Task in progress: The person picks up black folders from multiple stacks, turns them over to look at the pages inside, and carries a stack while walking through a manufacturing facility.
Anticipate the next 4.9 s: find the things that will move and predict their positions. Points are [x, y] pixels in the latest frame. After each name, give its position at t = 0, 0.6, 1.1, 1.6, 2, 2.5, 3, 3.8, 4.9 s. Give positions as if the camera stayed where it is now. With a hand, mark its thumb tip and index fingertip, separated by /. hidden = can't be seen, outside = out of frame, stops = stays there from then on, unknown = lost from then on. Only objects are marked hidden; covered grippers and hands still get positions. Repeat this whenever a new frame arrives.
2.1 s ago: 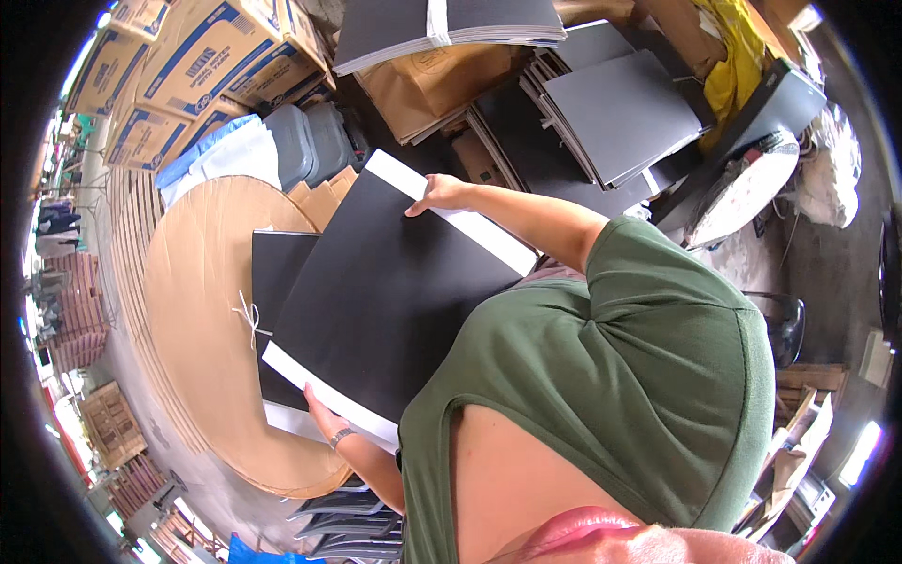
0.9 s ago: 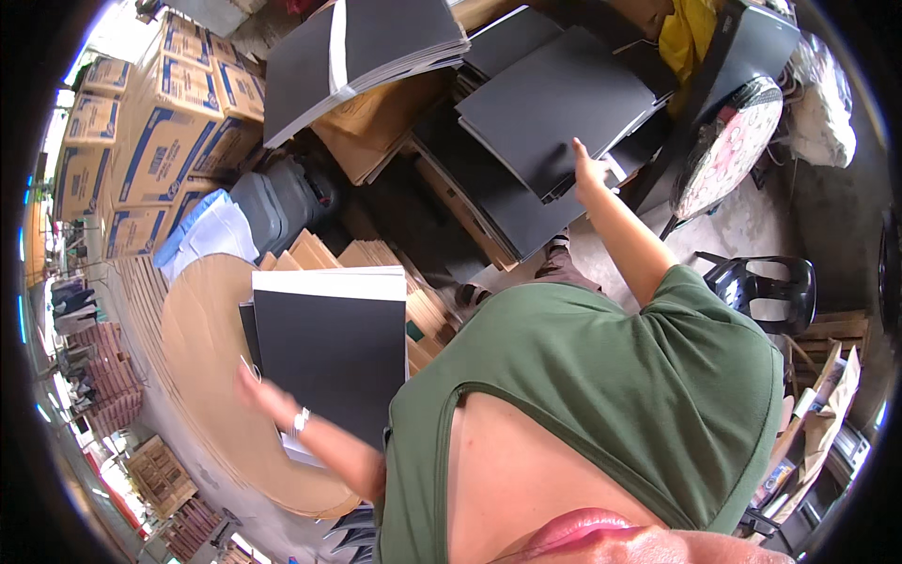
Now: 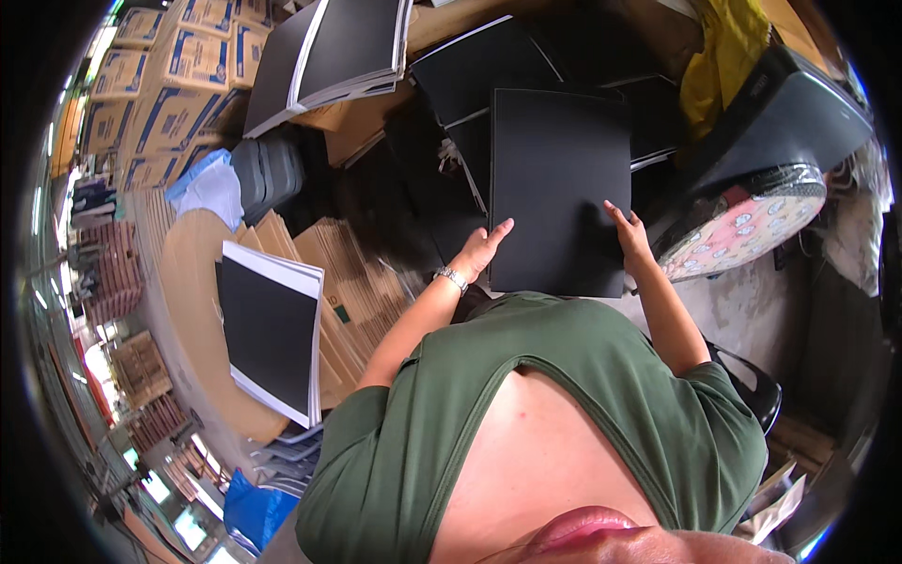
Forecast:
stack of black folders: [560, 190] [556, 120] [516, 77] [537, 74] [450, 238] [394, 406] [508, 485] [552, 535] outside
left hand: [503, 219]/[497, 230] [521, 179]/[499, 159] [458, 101]/[431, 78] [484, 115]/[445, 86] [420, 261]/[406, 247] [415, 421]/[408, 411] [544, 478]/[544, 471] [588, 515]/[585, 506] outside
right hand: [608, 203]/[607, 205] [618, 131]/[637, 123] [572, 123]/[580, 101] [574, 120]/[579, 108] [538, 260]/[546, 237] [433, 344]/[425, 311] [501, 432]/[481, 407] [533, 520]/[517, 506] outside/[409, 552]

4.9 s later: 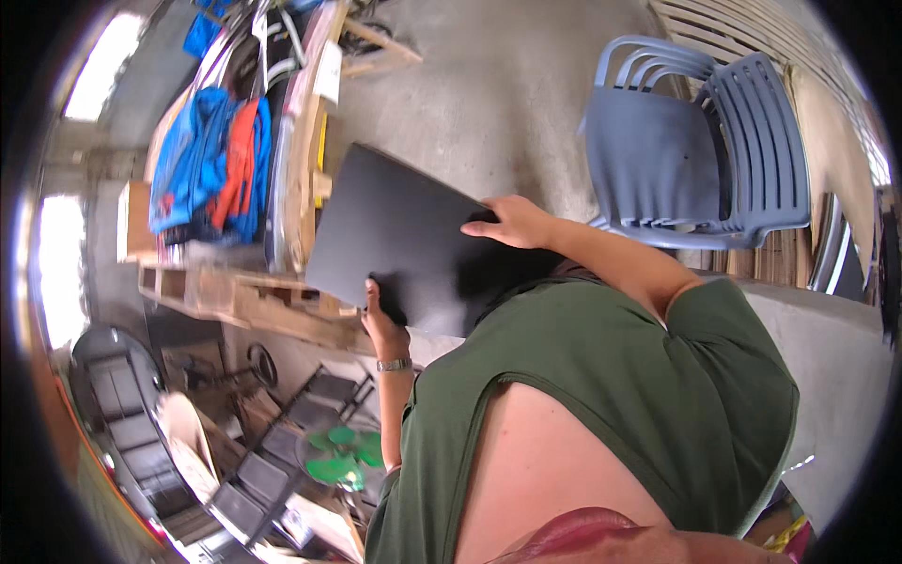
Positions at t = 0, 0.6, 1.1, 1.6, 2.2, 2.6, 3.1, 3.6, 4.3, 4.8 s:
stack of black folders: [416, 247] outside outside outside outside outside hidden hidden hidden hidden
left hand: [371, 281]/[382, 276] [388, 11]/[403, 18] outside outside outside outside unknown
right hand: [467, 231]/[482, 218] outside outside outside outside outside unknown

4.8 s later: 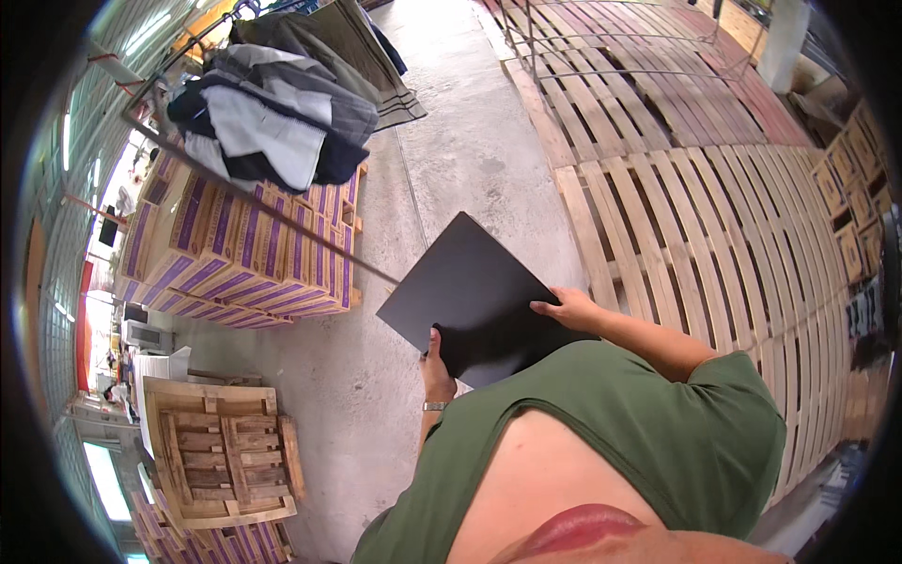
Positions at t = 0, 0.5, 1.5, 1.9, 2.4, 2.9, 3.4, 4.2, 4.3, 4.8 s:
stack of black folders: [476, 303] [480, 115] [429, 18] [425, 5] [392, 6] [368, 6] [337, 20] [287, 53] [279, 58] [247, 83]
left hand: [434, 331]/[441, 334] [441, 126]/[450, 139] [407, 25]/[412, 35] [409, 6]/[412, 12] [378, 10]/[383, 18] [358, 7]/[358, 15] [334, 21]/[338, 27] [283, 54]/[288, 63] [276, 59]/[280, 66] [244, 84]/[248, 89]
right hand: [533, 307]/[546, 294] [518, 112]/[530, 119] [449, 8]/[457, 14] outside/[449, 5] outside/[412, 1] outside/[386, 3] [346, 10]/[351, 14] [294, 43]/[300, 46] [286, 48]/[291, 52] [252, 74]/[257, 78]

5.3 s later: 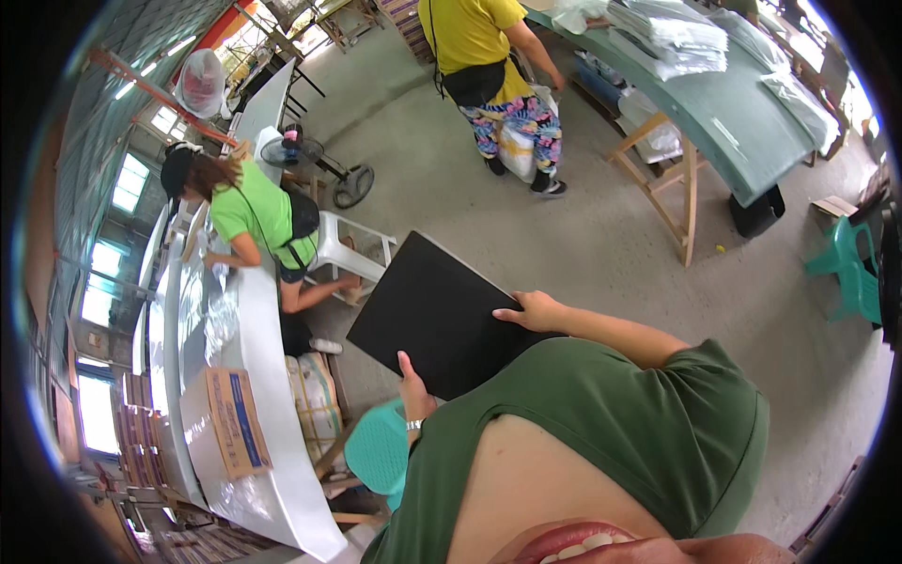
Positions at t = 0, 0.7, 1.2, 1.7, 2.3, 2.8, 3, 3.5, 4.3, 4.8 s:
stack of black folders: [440, 316] [360, 156] [343, 108] [338, 72] [340, 46] [333, 34] [339, 27] [335, 19] outside outside
left hand: [401, 354]/[423, 355] [325, 172]/[343, 181] [321, 125]/[333, 134] [319, 83]/[327, 91] [325, 54]/[331, 59] [319, 43]/[325, 45] [326, 31]/[330, 35] [321, 29]/[326, 31] [346, 3]/[349, 6] outside
right hand: [498, 316]/[516, 303] [382, 143]/[404, 148] [362, 92]/[377, 98] [352, 61]/[365, 65] [352, 38]/[362, 41] [343, 26]/[349, 26] [350, 22]/[355, 21] [345, 13]/[349, 14] outside outside

